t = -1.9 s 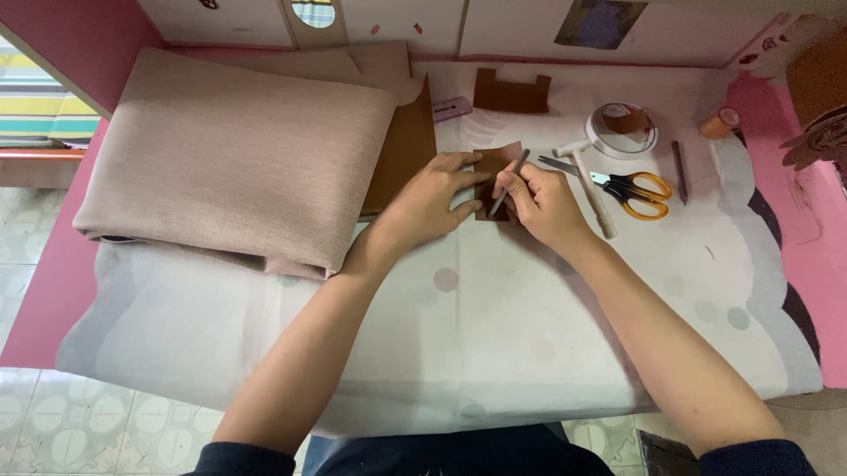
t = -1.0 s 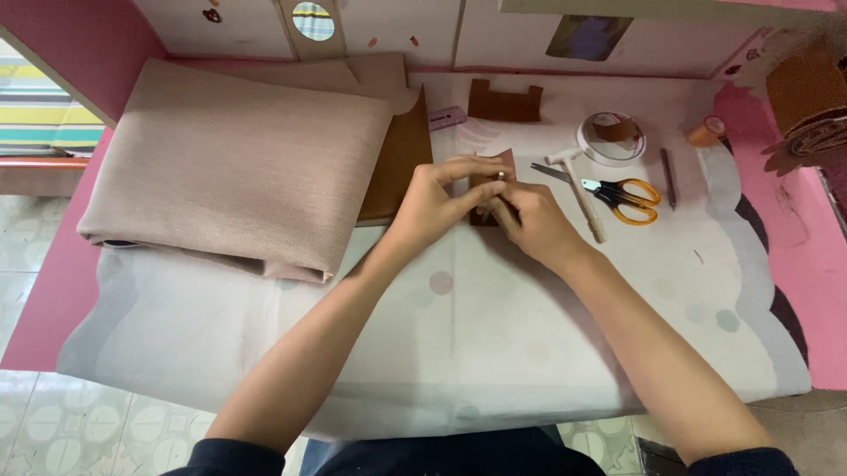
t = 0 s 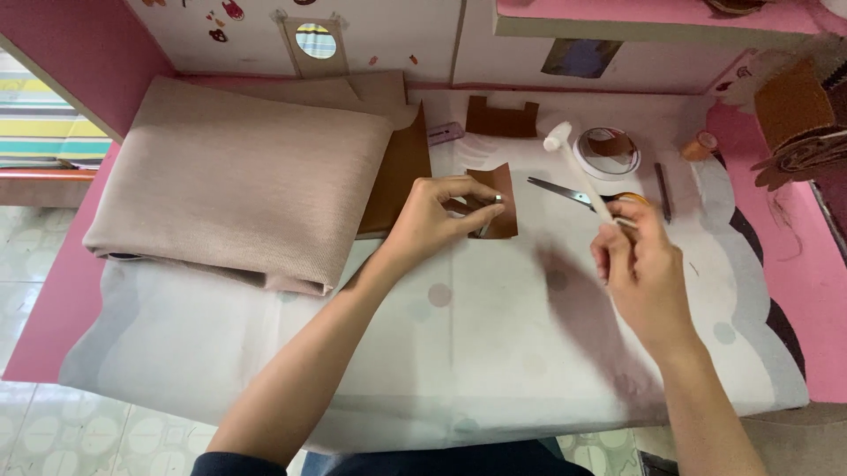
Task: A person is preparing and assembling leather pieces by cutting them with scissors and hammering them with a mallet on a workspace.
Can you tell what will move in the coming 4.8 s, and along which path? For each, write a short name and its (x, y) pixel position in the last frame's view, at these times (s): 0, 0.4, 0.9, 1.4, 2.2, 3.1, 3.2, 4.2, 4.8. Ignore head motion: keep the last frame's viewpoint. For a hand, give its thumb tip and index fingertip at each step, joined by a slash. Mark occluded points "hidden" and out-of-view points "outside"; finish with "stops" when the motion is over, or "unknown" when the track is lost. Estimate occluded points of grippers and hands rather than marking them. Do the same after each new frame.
small white mallet: (586, 182) (532, 224) (529, 226) (528, 228) (524, 227) (523, 220) stops
right hand: (608, 221)/(605, 217) (562, 265)/(562, 255) (554, 273)/(561, 264) (551, 275)/(556, 272) (552, 272)/(562, 273) (546, 271)/(558, 273) (550, 268)/(560, 270) (551, 272)/(560, 268) (537, 268)/(551, 270)

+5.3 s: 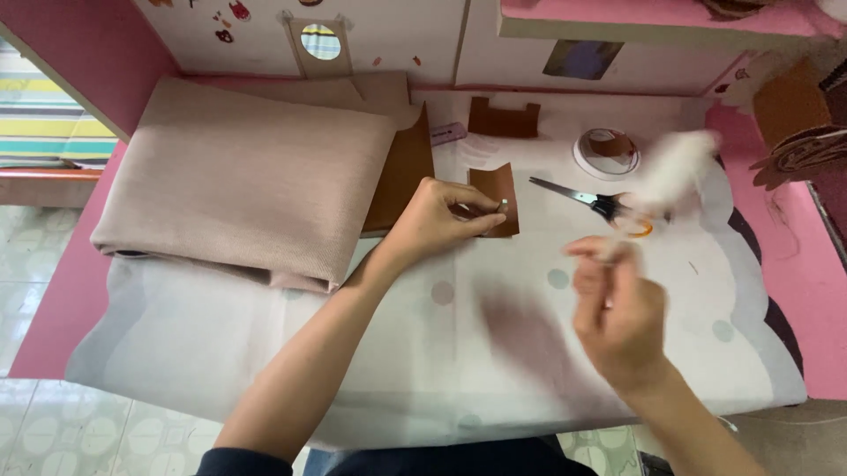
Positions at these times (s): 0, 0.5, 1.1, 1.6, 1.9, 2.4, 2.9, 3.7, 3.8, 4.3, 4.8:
small white mallet: (644, 208) (546, 214) (553, 211) (521, 238) (527, 234) (635, 206) (528, 231) (550, 186) stops
left hand: (498, 221)/(503, 209) (501, 218)/(500, 215) (501, 222)/(500, 214) (499, 221)/(494, 225) (499, 218)/(493, 221) (497, 220)/(497, 218) (499, 226)/(498, 211) (490, 228)/(496, 222) (482, 222)/(491, 214) (472, 215)/(486, 200) (476, 228)/(486, 213)
right hand: (589, 259)/(574, 249) (562, 274)/(560, 273) (572, 274)/(569, 273) (536, 296)/(555, 315) (547, 280)/(554, 311) (610, 268)/(590, 287) (543, 286)/(551, 290) (479, 201)/(481, 197) (489, 192)/(492, 204) (493, 191)/(503, 213) (493, 197)/(494, 217)

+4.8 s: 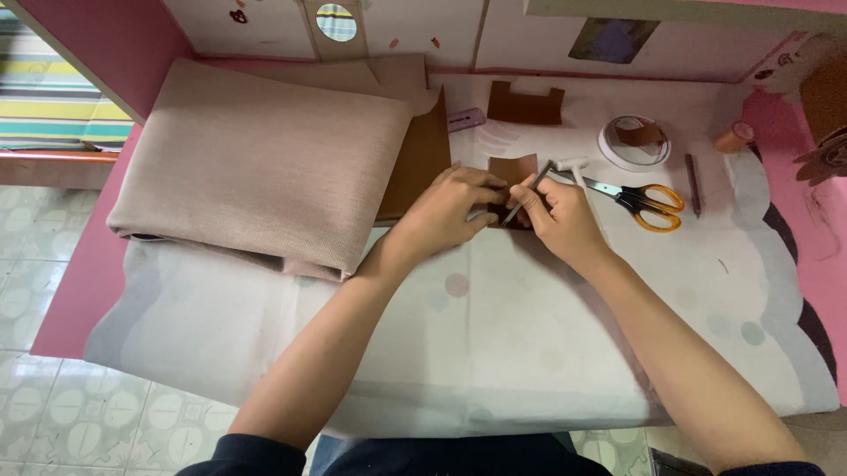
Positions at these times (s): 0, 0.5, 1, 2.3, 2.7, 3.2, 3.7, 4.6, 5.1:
small white mallet: (582, 189) (582, 189) (582, 189) (620, 182) (554, 221) (567, 213) (645, 190) (725, 206) (558, 228)
metal leather punch: (528, 192) (528, 192) (526, 194) (517, 203) stops
left hand: (494, 219)/(505, 204) (496, 217)/(506, 201) (493, 218)/(506, 201) (520, 203)/(526, 186) (519, 213)/(525, 194) (528, 207)/(522, 210) (526, 209)/(526, 201) (522, 209)/(525, 196) (527, 210)/(527, 207)
right hand: (512, 187)/(513, 208) (513, 187)/(517, 211) (511, 192)/(513, 209) (623, 202)/(630, 208) (581, 251)/(579, 237) (597, 262)/(604, 258) (632, 253)/(620, 245) (656, 249)/(632, 256) (573, 279)/(591, 291)

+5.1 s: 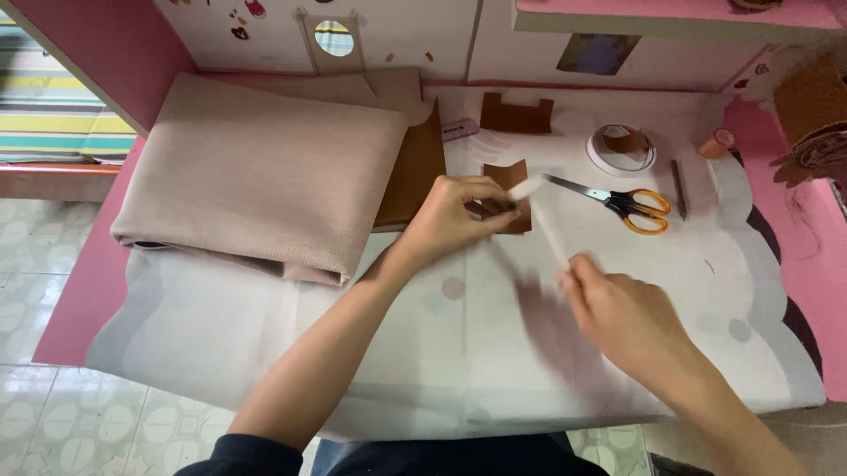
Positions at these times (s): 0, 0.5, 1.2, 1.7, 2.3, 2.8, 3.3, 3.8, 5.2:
small white mallet: (548, 230) (685, 189) (739, 203) (545, 222) (555, 221) (546, 226) (648, 148) (588, 193) (588, 193)
left hand: (519, 214)/(519, 211) (518, 217)/(517, 211) (515, 220)/(518, 208) (517, 219)/(515, 217) (518, 223)/(511, 225) (514, 220)/(505, 222) (513, 219)/(511, 218) (507, 213)/(512, 205) (479, 193)/(488, 180)
right hand: (565, 280)/(583, 292) (647, 249)/(631, 254) (663, 257)/(631, 266) (568, 274)/(583, 287) (585, 278)/(572, 285) (575, 267)/(575, 294) (640, 213)/(624, 232) (511, 201)/(512, 182) (487, 211)/(511, 233)

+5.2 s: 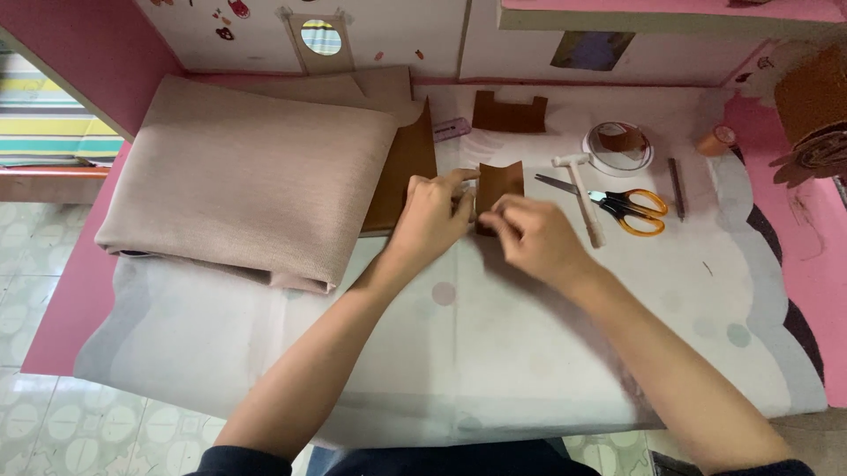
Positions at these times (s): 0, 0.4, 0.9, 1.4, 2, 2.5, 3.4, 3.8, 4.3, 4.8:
metal leather punch: (498, 218) (507, 208) (513, 202) (514, 199) (500, 209) (512, 202) (507, 207) (503, 208) (505, 201) (507, 198)
left hand: (470, 195)/(479, 180) (467, 194)/(474, 179) (475, 202)/(474, 182) (485, 210)/(474, 180) (474, 228)/(476, 175) (478, 211)/(470, 173) (481, 205)/(462, 180) (480, 220)/(470, 175) (475, 228)/(471, 174) (477, 227)/(468, 175)
right hand: (478, 213)/(503, 236) (493, 205)/(513, 228) (506, 198)/(514, 223) (504, 187)/(505, 221) (482, 209)/(501, 234) (505, 204)/(513, 227) (490, 205)/(494, 219) (486, 209)/(506, 232) (490, 202)/(494, 214) (497, 199)/(500, 213)

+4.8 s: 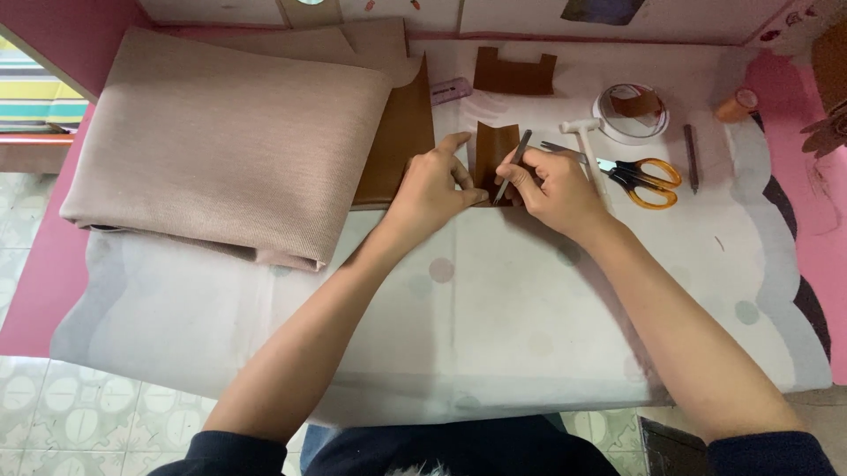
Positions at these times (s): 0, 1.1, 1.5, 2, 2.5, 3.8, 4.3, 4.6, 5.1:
small white mallet: (592, 163) (592, 163) (592, 163) (592, 163) (606, 163) (639, 134) (551, 183) (560, 187) (730, 154)
metal leather punch: (512, 165) (506, 170) (504, 165) (502, 175) (502, 176) (503, 173) (498, 184) (502, 182) (509, 173)
orange-handled scissors: (621, 171) (621, 171) (621, 171) (621, 171) (631, 179) (652, 205) stops
left hand: (478, 197)/(469, 140) (473, 191)/(467, 136) (510, 170)/(510, 151) (511, 172)/(507, 163) (509, 172)/(505, 165) (511, 179)/(506, 174) (515, 184)/(497, 194) (515, 182)/(497, 194) (517, 181)/(519, 171)
right hand: (501, 167)/(504, 182) (492, 174)/(502, 191) (487, 180)/(499, 193) (633, 205)/(638, 180) (654, 204)/(653, 181) (686, 141)/(681, 131) (594, 217)/(596, 214) (589, 223)/(599, 239) (680, 197)/(670, 194)

